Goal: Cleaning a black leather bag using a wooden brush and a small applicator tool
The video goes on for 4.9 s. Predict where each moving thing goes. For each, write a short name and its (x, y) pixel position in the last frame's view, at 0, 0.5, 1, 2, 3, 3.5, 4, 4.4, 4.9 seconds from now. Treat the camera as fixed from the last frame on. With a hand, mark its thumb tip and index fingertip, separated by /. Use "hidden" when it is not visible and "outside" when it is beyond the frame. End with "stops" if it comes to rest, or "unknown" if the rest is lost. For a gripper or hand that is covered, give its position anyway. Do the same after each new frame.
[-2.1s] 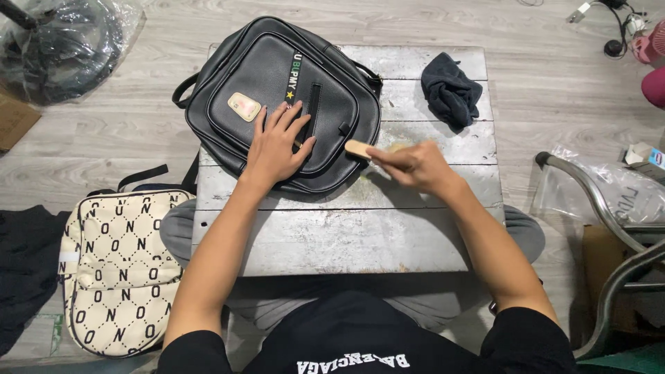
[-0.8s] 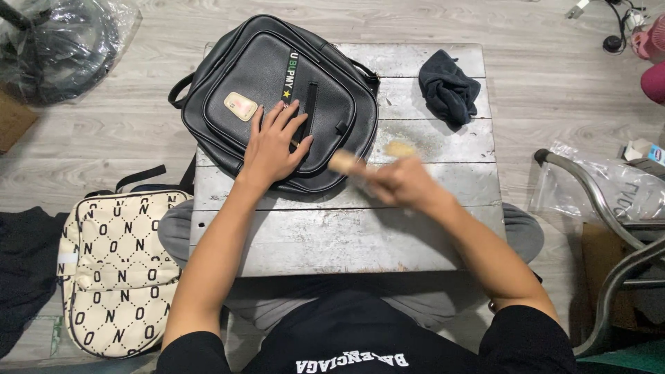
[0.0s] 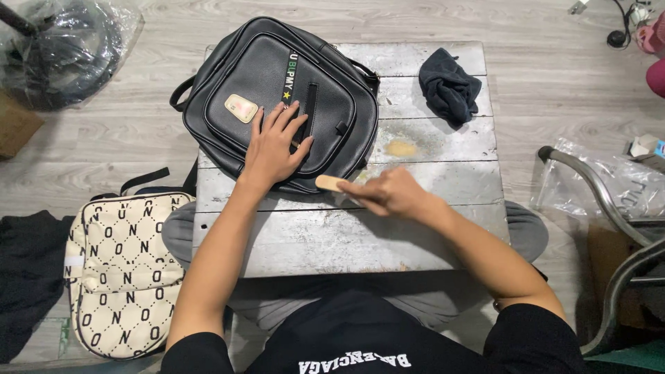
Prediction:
wooden brush: (347, 187) (372, 154) (356, 174) (375, 151) (380, 144) (351, 180) (376, 148) (380, 141) (370, 153)
right hand: (360, 198)/(339, 186) (378, 168)/(367, 158) (366, 186)/(354, 180) (381, 163)/(362, 144) (386, 153)/(373, 138) (362, 190)/(345, 180) (386, 161)/(375, 150) (386, 150)/(376, 139) (376, 165)/(366, 157)

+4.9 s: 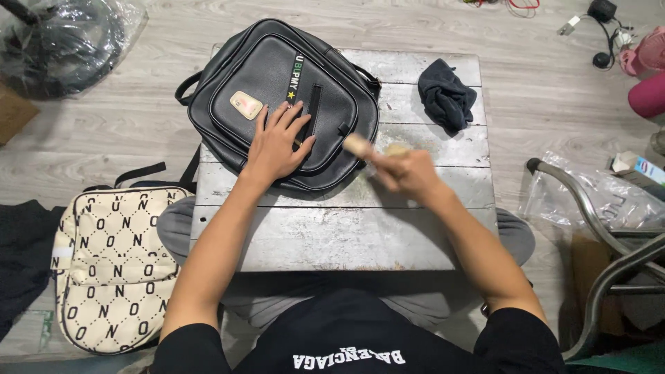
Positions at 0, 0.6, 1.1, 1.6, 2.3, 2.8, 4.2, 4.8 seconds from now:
wooden brush: (372, 156) (356, 172) (381, 145) (372, 159) (380, 149) (352, 185) (334, 145) (295, 110)
dark gray cloth: (447, 97) (447, 97) (447, 97) (447, 97) (447, 97) (447, 97) (447, 97) (393, 120)
right hand: (377, 168)/(367, 159) (367, 181)/(355, 175) (385, 154)/(373, 142) (373, 165)/(358, 153) (382, 159)/(372, 145) (360, 193)/(342, 185) (382, 144)/(388, 118) (378, 131)/(377, 110)

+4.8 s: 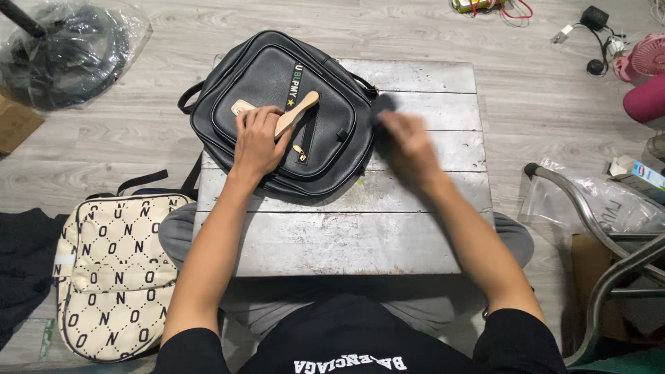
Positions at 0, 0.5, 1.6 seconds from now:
dark gray cloth: (389, 123) (363, 142) (366, 130)
right hand: (375, 134)/(373, 113) (363, 148)/(345, 146) (364, 131)/(353, 125)

